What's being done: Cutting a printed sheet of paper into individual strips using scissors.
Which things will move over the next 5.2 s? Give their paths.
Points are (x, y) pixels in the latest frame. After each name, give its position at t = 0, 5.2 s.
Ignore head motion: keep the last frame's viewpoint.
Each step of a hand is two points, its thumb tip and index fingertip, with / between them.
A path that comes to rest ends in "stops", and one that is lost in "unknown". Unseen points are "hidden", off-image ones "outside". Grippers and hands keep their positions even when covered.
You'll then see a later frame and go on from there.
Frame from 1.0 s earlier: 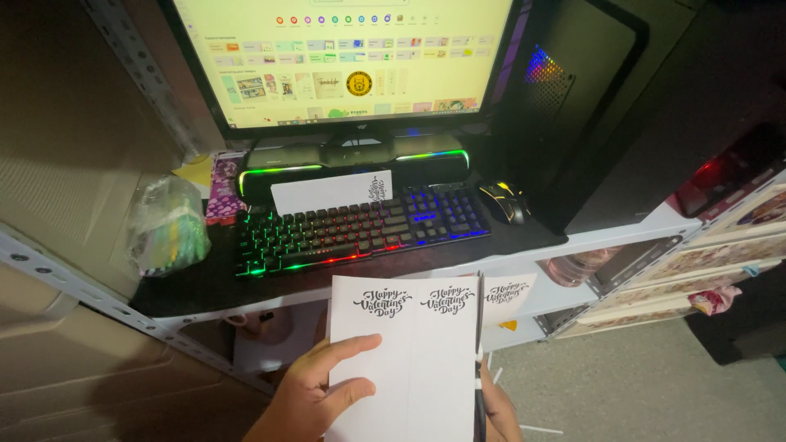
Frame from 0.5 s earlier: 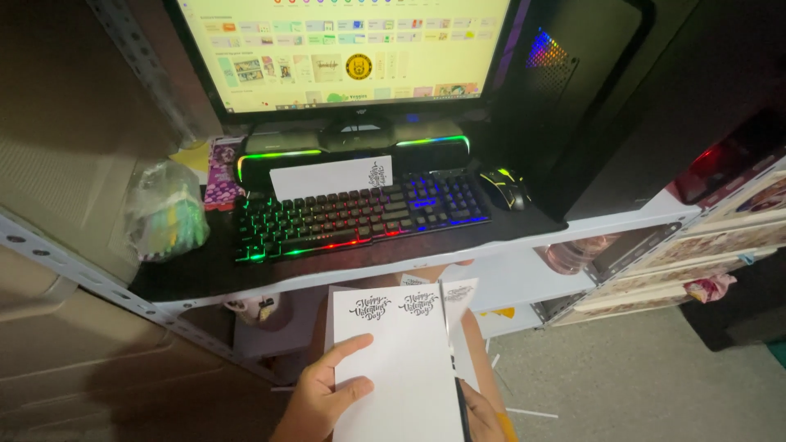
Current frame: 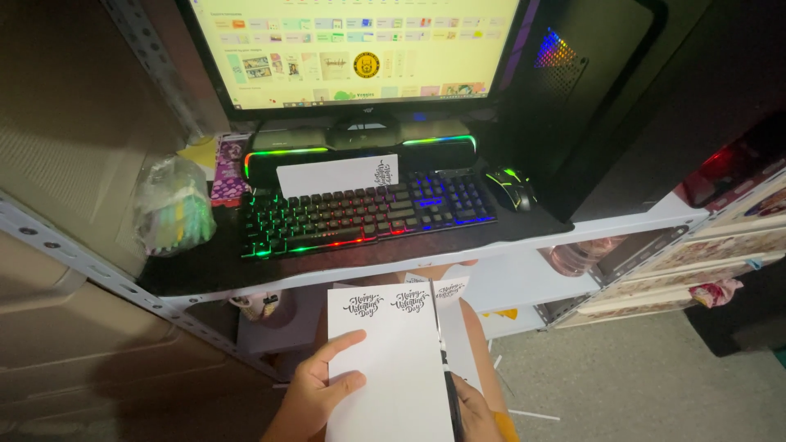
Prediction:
printed Valentine's paper sheet: (387, 365) (442, 224)
left hand: (360, 377)/(366, 337) (416, 283)/(398, 219)

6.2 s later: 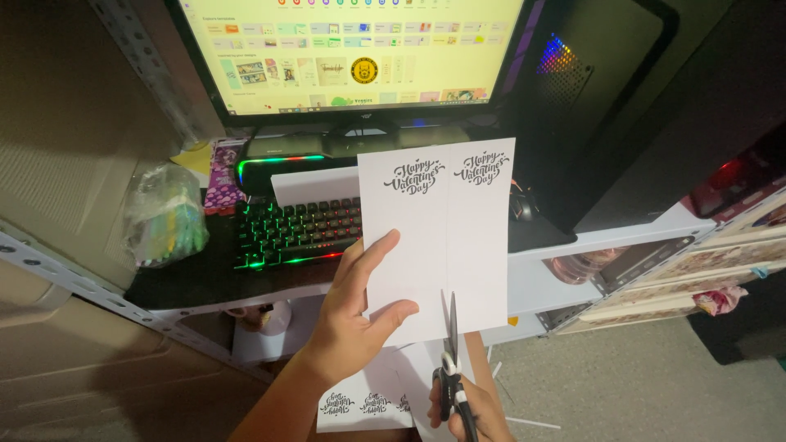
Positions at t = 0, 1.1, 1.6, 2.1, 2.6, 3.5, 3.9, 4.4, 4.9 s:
black-handled scissors: (450, 362) (452, 363) (462, 369) (462, 372) (471, 378) (475, 383) (476, 380) (475, 376) (479, 374)
printed Valentine's paper sheet: (436, 242) (436, 243) (452, 261) (454, 263) (463, 281) (455, 302) (457, 309) (457, 311) (463, 322)
left hand: (411, 305)/(392, 238) (413, 306)/(393, 239) (424, 324)/(408, 253) (425, 326)/(408, 255) (432, 344)/(419, 273) (431, 328)/(429, 272) (433, 334)/(432, 276) (432, 336)/(431, 278) (439, 346)/(437, 286)
right hand: (456, 408)/(431, 404) (448, 406)/(438, 417) (455, 404)/(441, 421) (451, 399)/(445, 421) (461, 405)/(435, 396) (454, 409)/(429, 380) (449, 390)/(426, 376) (453, 391)/(433, 368) (465, 388)/(469, 345)

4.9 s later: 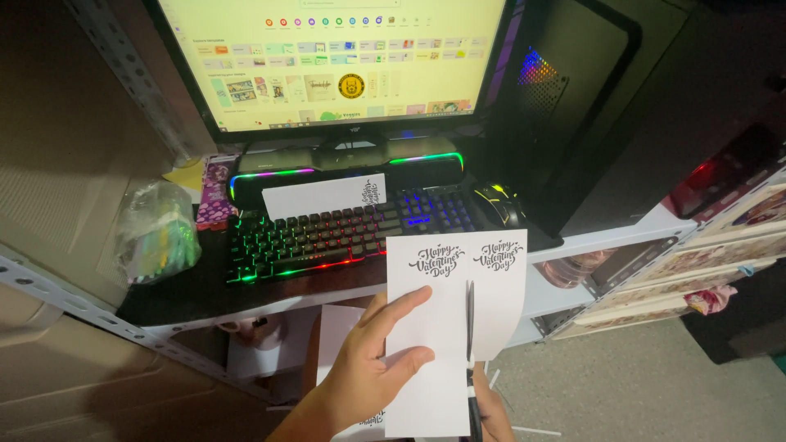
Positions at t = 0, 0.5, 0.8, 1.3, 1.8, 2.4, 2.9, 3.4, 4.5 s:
black-handled scissors: (470, 378) (476, 378) (479, 377) (476, 381) (453, 378) (461, 383) (461, 381) (519, 353) (515, 292)
printed Valentine's paper sheet: (451, 327) (455, 341) (457, 347) (451, 346) (427, 356) (432, 359) (429, 358) (366, 365) (393, 319)
left hand: (428, 351)/(425, 292) (436, 363)/(432, 304) (439, 370)/(436, 310) (425, 359)/(419, 303) (438, 308)/(468, 301) (443, 316)/(476, 305) (441, 318)/(475, 305) (369, 330)/(389, 315) (420, 297)/(459, 244)
right hand: (456, 393)/(460, 350) (457, 376)/(456, 333) (455, 382)/(455, 347) (445, 395)/(438, 376) (441, 410)/(425, 382) (450, 408)/(432, 400) (454, 407)/(433, 388) (500, 390)/(491, 382) (468, 326)/(481, 314)

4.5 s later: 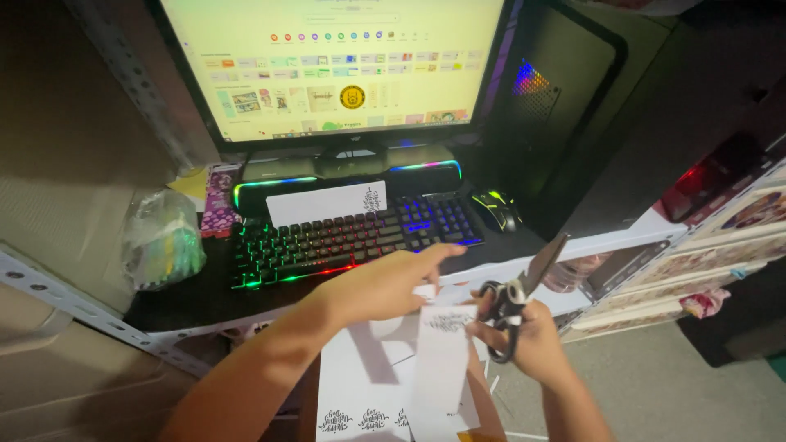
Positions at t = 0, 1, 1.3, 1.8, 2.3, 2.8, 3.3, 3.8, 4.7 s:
black-handled scissors: (516, 295) (549, 289) (550, 268) (505, 233) (507, 235) (510, 251) (512, 246) (509, 243) (503, 243)
printed Valentine's paper sheet: (399, 322) (438, 305) (434, 289) (428, 256) (401, 254) (404, 257) (408, 259) stops
left hand: (425, 300)/(461, 248) (438, 349)/(423, 306) (400, 321)/(404, 294) (361, 262)/(388, 247) (364, 271)/(339, 229) (369, 273)/(343, 239) (367, 270)/(344, 241) (368, 270)/(347, 241) (368, 272)/(353, 239)
right hand: (471, 329)/(483, 317) (481, 294)/(497, 292) (481, 284)/(500, 279) (467, 253)/(483, 245) (468, 255)/(481, 249) stops

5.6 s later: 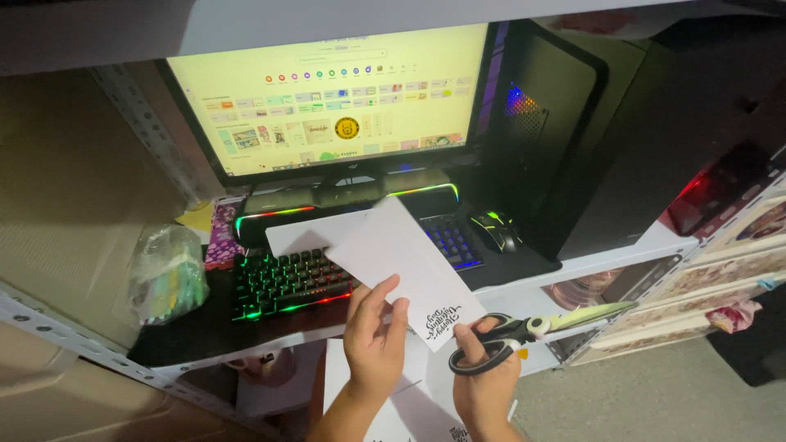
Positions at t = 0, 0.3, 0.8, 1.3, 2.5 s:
black-handled scissors: (533, 328) (528, 333) (483, 396) (471, 390) (466, 385)
printed Valentine's paper sheet: (405, 268) (407, 255) (417, 244) stops
left hand: (402, 303)/(395, 283) (414, 309)/(398, 264) (414, 307)/(407, 245) stops
right hand: (460, 327)/(478, 333) (465, 351)/(466, 357) (464, 403)/(455, 425) (474, 425)/(452, 438) (466, 419)/outside

